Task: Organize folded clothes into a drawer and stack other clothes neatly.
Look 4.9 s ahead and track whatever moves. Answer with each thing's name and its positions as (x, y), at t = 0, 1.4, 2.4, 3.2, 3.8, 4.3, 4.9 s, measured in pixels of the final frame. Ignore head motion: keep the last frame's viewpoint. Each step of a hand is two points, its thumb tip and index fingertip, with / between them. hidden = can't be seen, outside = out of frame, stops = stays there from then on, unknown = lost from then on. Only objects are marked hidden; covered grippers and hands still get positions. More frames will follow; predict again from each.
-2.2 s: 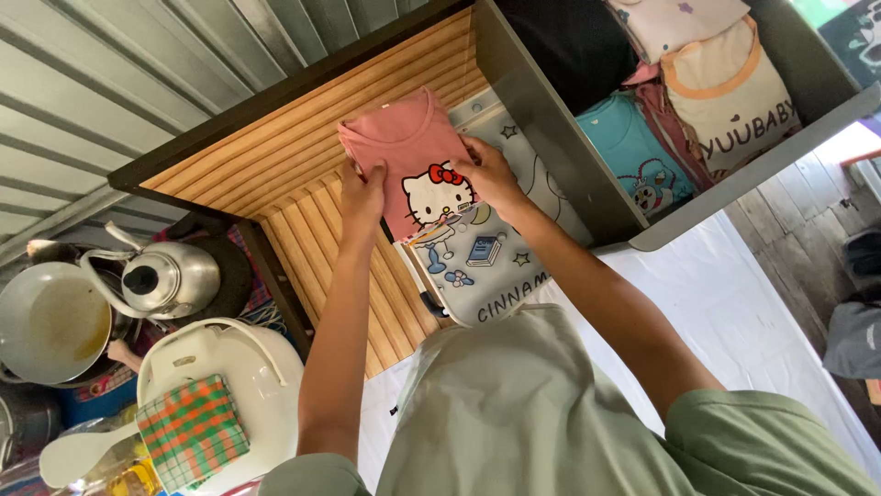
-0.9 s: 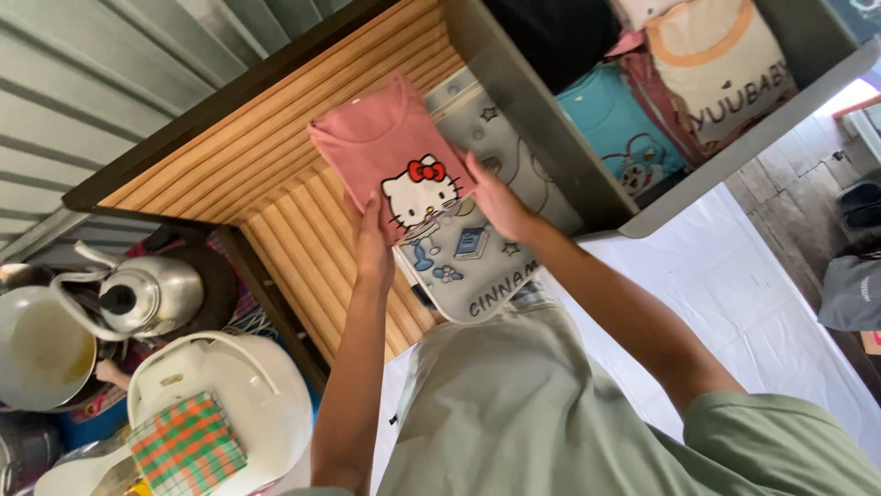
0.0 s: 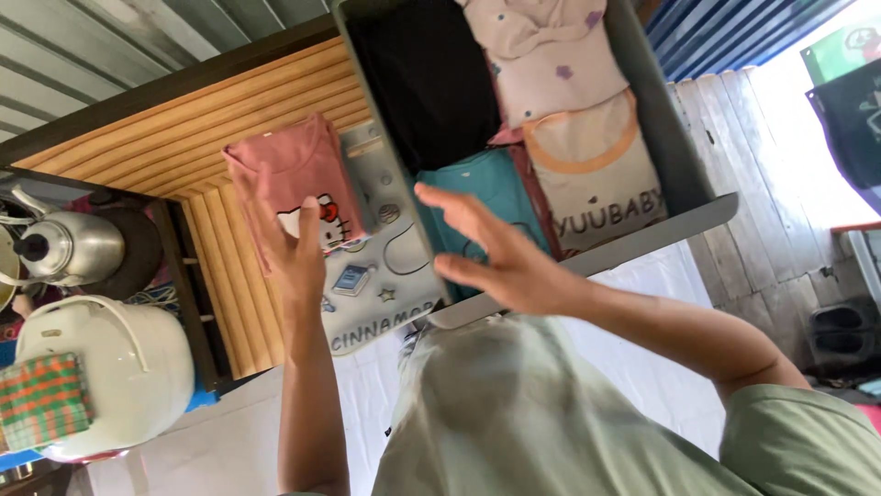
turquoise snowman shirt stack: (485, 204) (503, 231) (518, 232) (528, 169) (417, 205) (360, 209) (262, 189)
left hand: (309, 201)/(260, 167) (368, 176)/(344, 139) (399, 190)/(385, 159) (511, 197)/(466, 116) (373, 201)/(394, 191) (318, 205)/(358, 205) (229, 180)/(240, 158)
right hand: (439, 263)/(424, 192) (494, 206)/(471, 175) (553, 225)/(488, 195) (545, 160)/(516, 55) (481, 158)/(442, 197) (447, 154)/(404, 181) (284, 183)/(307, 143)

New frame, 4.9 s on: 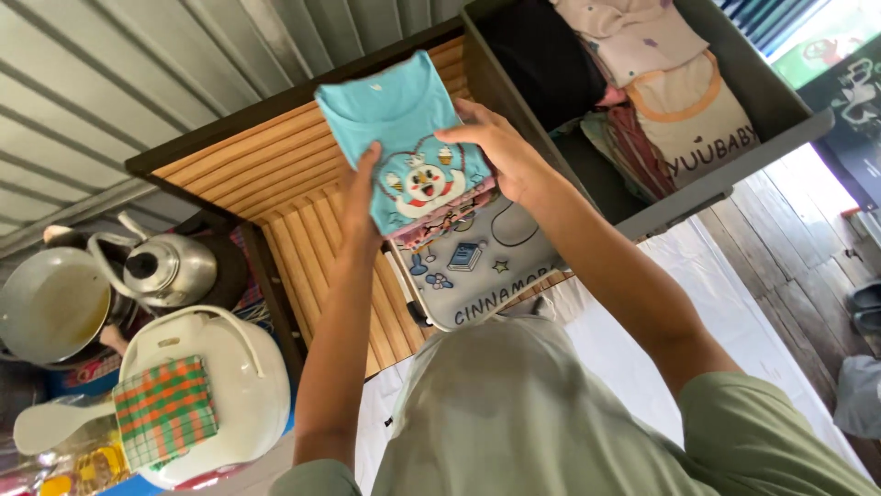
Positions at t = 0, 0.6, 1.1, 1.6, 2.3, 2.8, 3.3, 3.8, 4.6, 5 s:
left hand: (371, 146)/(364, 134) (386, 150)/(376, 145) (381, 174)/(355, 174) (389, 195)/(379, 190) (402, 201)/(371, 181) (383, 183)/(328, 139) (385, 190)/(331, 141) (400, 141)/(379, 105) (348, 152)/(329, 149) (394, 163)/(387, 156)
right hand: (442, 132)/(441, 106) (483, 148)/(473, 133) (481, 188)/(492, 164) (482, 154)/(493, 140) (463, 163)/(477, 119) (446, 139)/(443, 84) (456, 147)/(450, 109) (413, 126)/(402, 94) (508, 116)/(482, 116) (508, 174)/(484, 180)

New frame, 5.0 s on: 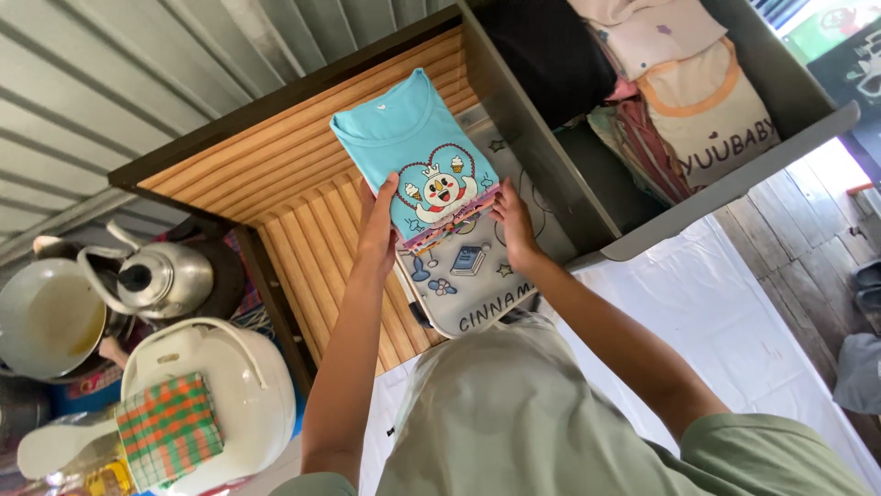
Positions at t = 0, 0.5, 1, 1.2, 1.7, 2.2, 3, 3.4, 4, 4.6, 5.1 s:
pink Hello Kitty shirt stack: (449, 230) (471, 206) (493, 216) stops
turquoise snowman shirt stack: (417, 158) (445, 133) (455, 149) stops
cream YUUBABY shirt stack: (699, 118) (699, 118) (699, 118) (699, 118) (699, 118) (710, 124) (713, 127) (715, 131) (767, 62) (589, 163) (452, 346)
left hand: (391, 176)/(384, 166) (421, 146)/(410, 134) (375, 155)/(357, 139) (408, 147)/(393, 124) (669, 116)/(630, 91) (737, 140)/(683, 152) (718, 122)/(701, 138) (708, 123)/(690, 137) (780, 50)/(734, 72) (568, 197)/(576, 174) (403, 373)/(406, 348)
right hand: (509, 180)/(485, 185) (509, 214)/(521, 189) (572, 170)/(552, 132) (672, 105)/(640, 77) (802, 49)/(778, 39) (803, 70)/(782, 57) (840, 55)/(807, 45) (846, 49)/(812, 40) (877, 8)/(838, 6) (705, 232)/(660, 199) (534, 318)/(500, 274)

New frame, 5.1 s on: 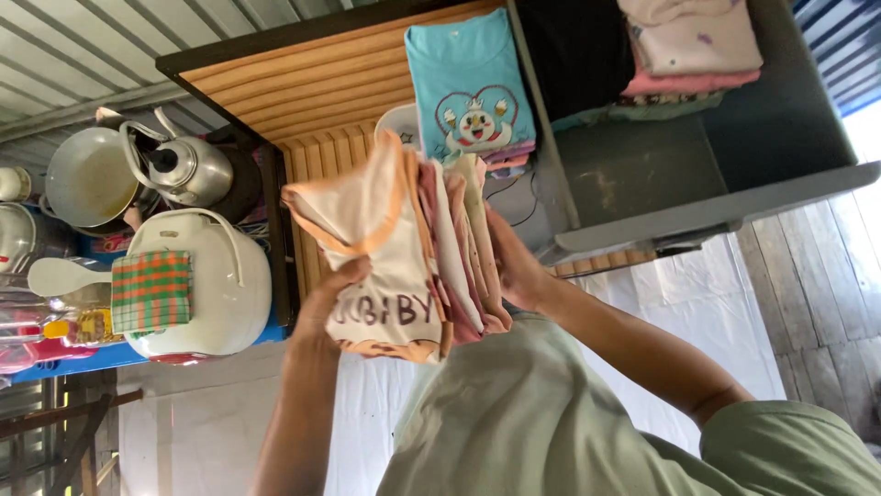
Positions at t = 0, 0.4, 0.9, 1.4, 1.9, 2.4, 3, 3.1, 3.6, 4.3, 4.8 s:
cream YUUBABY shirt stack: (403, 251) (426, 257) (427, 241) (421, 243) (414, 241) (412, 247) (433, 241) (433, 240) (437, 238) (424, 242) (375, 239)
left hand: (356, 261)/(369, 251) (406, 260)/(416, 253) (412, 241)/(392, 214) (384, 249)/(386, 234) (366, 265)/(367, 267) (365, 252)/(414, 252) (427, 267)/(412, 229) (427, 263)/(410, 232) (425, 252)/(403, 244) (393, 244)/(405, 247) (343, 248)/(370, 242)
right hand: (474, 237)/(462, 202) (476, 225)/(470, 220) (478, 235)/(476, 210) (461, 310)/(425, 285) (443, 295)/(427, 275) (445, 290)/(429, 281) (478, 241)/(483, 209) (477, 241)/(487, 202) (492, 231)/(499, 198) (470, 221)/(458, 228) (444, 198)/(394, 211)

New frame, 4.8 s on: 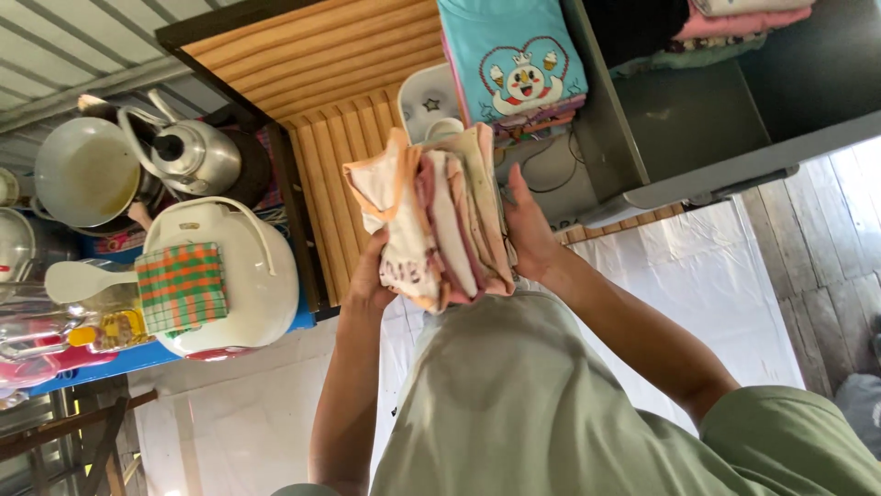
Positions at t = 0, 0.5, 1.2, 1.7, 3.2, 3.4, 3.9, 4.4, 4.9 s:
cream YUUBABY shirt stack: (427, 218) (398, 188) (430, 163) (421, 168) (351, 247) (351, 262) (345, 282) (353, 287) (329, 288)
mint green cartoon shirt: hidden hidden hidden (483, 135) (380, 189) (386, 196) (376, 217) (376, 233) (358, 241)
left hand: (388, 230)/(411, 222) (351, 219)/(376, 200) (487, 274)/(392, 152) (432, 244)/(378, 172) (306, 239)/(331, 196) (305, 247)/(339, 201) (299, 257)/(342, 207) (290, 262)/(324, 223) (283, 245)/(328, 200)
right hand: (509, 169)/(451, 186) (444, 171)/(417, 146) (462, 176)/(415, 119) (460, 225)/(427, 152) (377, 219)/(365, 167) (370, 255)/(352, 197) (348, 230)/(332, 181) (364, 169)/(372, 131) (393, 154)/(372, 165)

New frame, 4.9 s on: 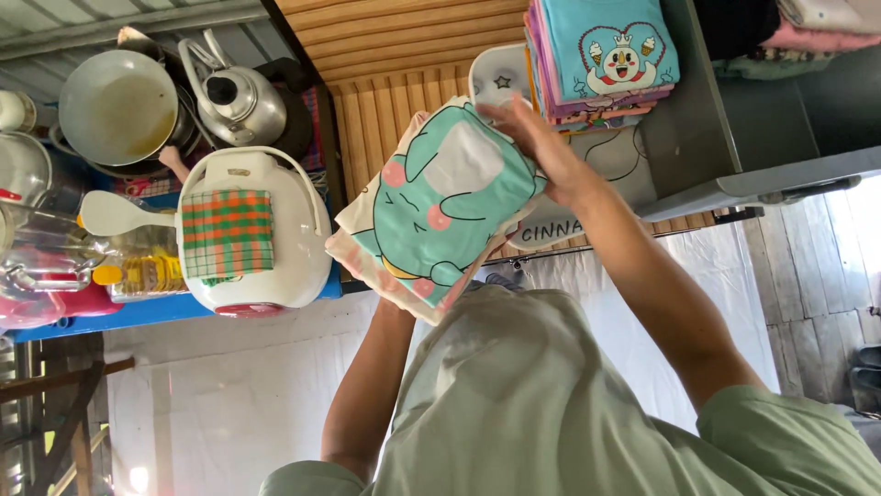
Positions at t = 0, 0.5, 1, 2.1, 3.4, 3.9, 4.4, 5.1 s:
cream YUUBABY shirt stack: (406, 241) (393, 195) (385, 211) (393, 203) (392, 194) (458, 155) (504, 167) (551, 173)
mint green cartoon shirt: (447, 196) (445, 141) (428, 139) (485, 89) (431, 155) (527, 200) hidden hidden
left hand: (367, 189)/(420, 150) (358, 196)/(413, 154) (336, 214)/(385, 172) (334, 215)/(385, 180) (356, 188)/(399, 147) (417, 140)/(416, 103) (415, 178)/(425, 166) (453, 149)/(503, 136)
right hand: (512, 106)/(474, 120) (403, 232)/(395, 167) (404, 189)/(392, 141) (542, 61)/(537, 75) (396, 227)/(385, 175) (491, 138)/(459, 86) (551, 165)/(508, 134) (616, 181)/(568, 160)

